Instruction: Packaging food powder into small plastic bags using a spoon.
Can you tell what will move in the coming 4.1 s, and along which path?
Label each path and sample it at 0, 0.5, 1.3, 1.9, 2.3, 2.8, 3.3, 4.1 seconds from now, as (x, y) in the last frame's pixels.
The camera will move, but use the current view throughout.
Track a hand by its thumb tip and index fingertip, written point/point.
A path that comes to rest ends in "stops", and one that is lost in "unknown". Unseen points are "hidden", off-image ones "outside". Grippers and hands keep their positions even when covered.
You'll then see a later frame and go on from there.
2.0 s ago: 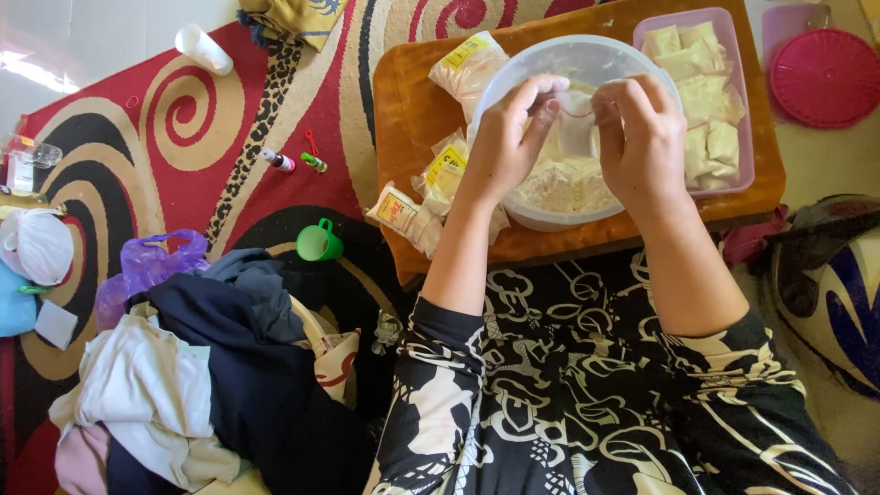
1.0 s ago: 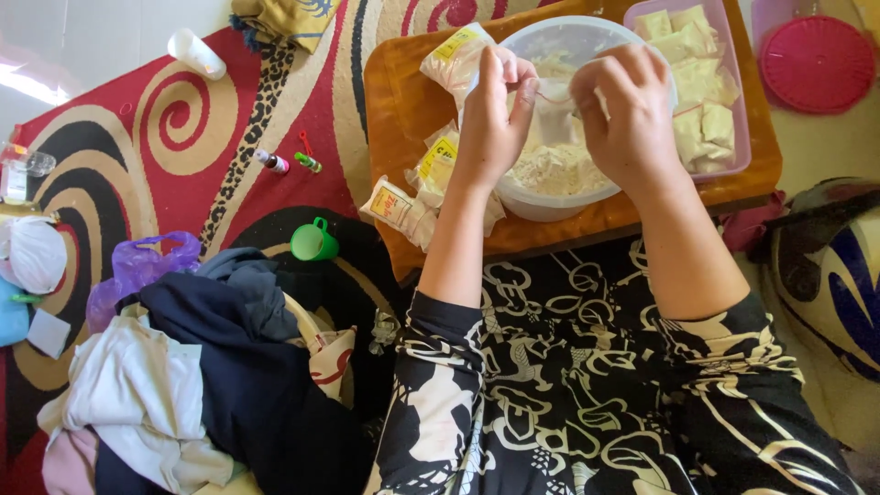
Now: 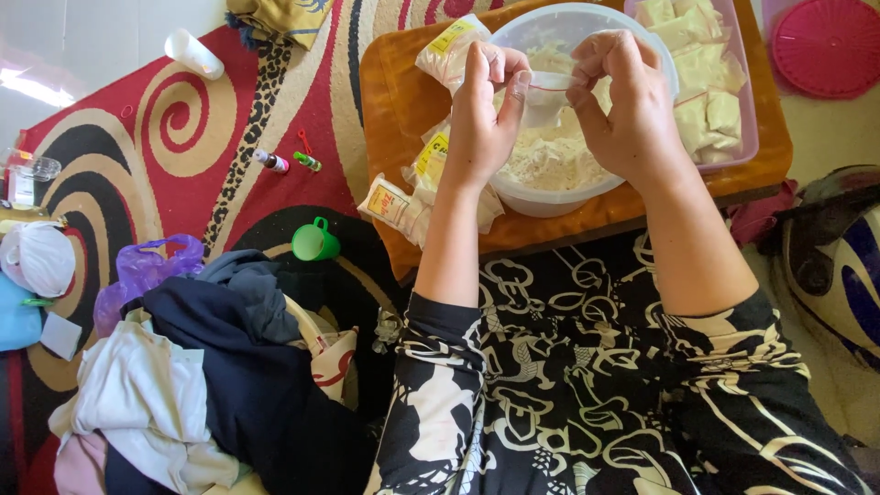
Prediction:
small zip bag filled with powder: (549, 96) (551, 99) (556, 117) (561, 109) (564, 100) (560, 102) (562, 105) (748, 78)
left hand: (527, 77)/(503, 79) (536, 85)/(507, 84) (555, 102)/(525, 92) (552, 94)/(516, 89) (547, 87)/(513, 89) (562, 99)/(526, 82) (563, 92)/(520, 83) (543, 79)/(512, 74)
right hand: (578, 93)/(583, 65) (568, 98)/(581, 66) (564, 101)/(580, 77) (590, 85)/(591, 72) (596, 81)/(598, 63) (582, 93)/(586, 75) (579, 87)/(575, 63) (779, 57)/(785, 67)

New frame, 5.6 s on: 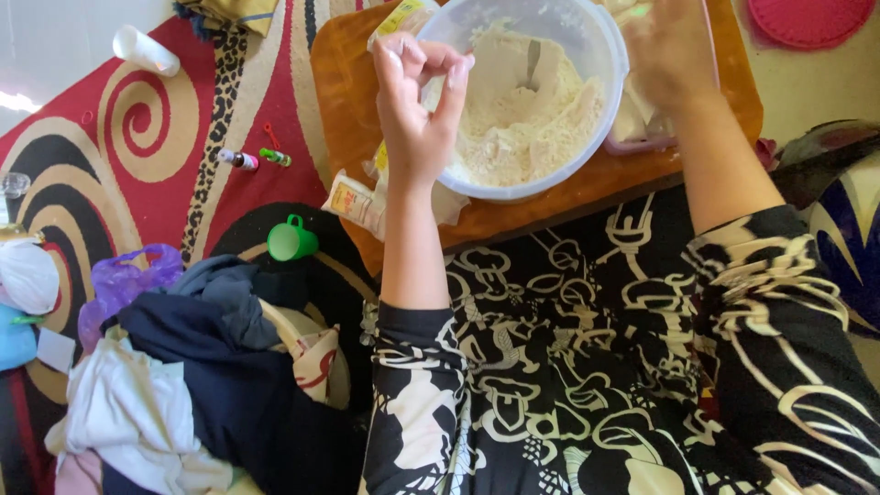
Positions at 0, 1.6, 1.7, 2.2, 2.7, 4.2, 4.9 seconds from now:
small empty clear zip bag: hidden hidden hidden (410, 168) (390, 184) (483, 23) (495, 30)
left hand: (464, 66)/(424, 63) (355, 87)/(369, 64) (362, 125)/(370, 123) (448, 206)/(434, 175) (388, 199)/(373, 198) (486, 54)/(479, 31) (487, 57)/(476, 42)
right hand: (619, 35)/outside (515, 84)/(516, 85) (508, 89)/(516, 94) (506, 91)/(510, 90) (505, 111)/(511, 108) (509, 54)/(505, 1) (515, 61)/(518, 2)

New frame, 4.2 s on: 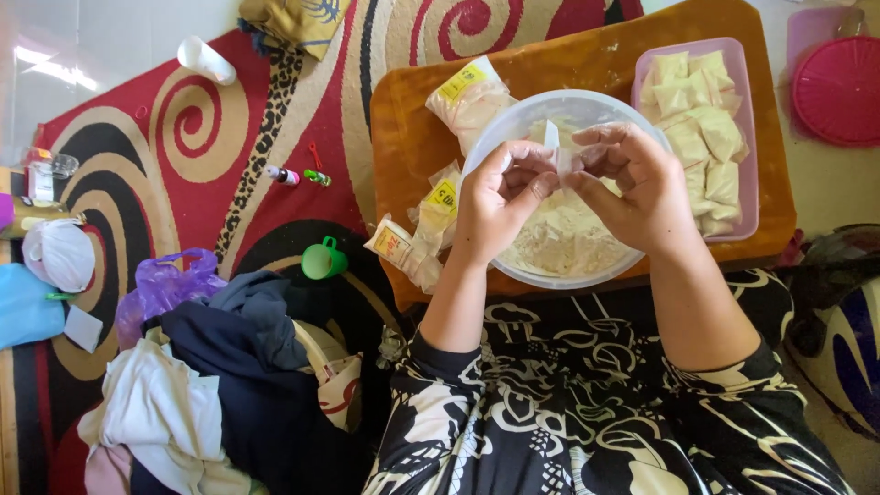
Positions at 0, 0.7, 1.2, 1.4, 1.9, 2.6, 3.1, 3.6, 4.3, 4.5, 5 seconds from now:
small empty clear zip bag: (554, 147) (564, 153) (566, 153) (568, 153) (568, 152) (570, 153) (552, 162) (562, 162) (567, 165) (571, 167) (582, 175)
left hand: (553, 175)/(549, 153) (553, 178)/(544, 161) (553, 180)/(546, 162) (552, 180)/(547, 162) (551, 180)/(546, 164) (566, 182)/(557, 180) (554, 177)/(547, 167) (536, 167)/(530, 104) (579, 195)/(543, 105) (570, 175)/(549, 119) (597, 205)/(586, 121)
right hand: (573, 176)/(578, 133) (577, 181)/(588, 131) (577, 180)/(587, 125) (579, 180)/(589, 125) (577, 181)/(585, 131) (580, 173)/(601, 157) (588, 169)/(573, 181) (633, 189)/(589, 182) (649, 188)/(596, 175) (643, 189)/(593, 180) (632, 197)/(582, 181)

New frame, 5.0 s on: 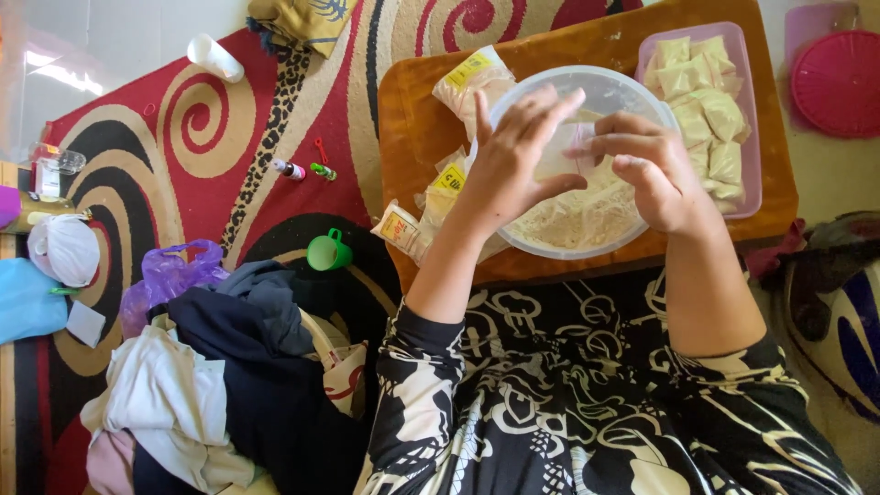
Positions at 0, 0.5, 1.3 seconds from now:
left hand: (588, 182)/(576, 96) (589, 170)/(580, 119) (584, 157)/(568, 124)
right hand: (618, 163)/(572, 152) (602, 163)/(574, 152) (600, 162)/(566, 147)

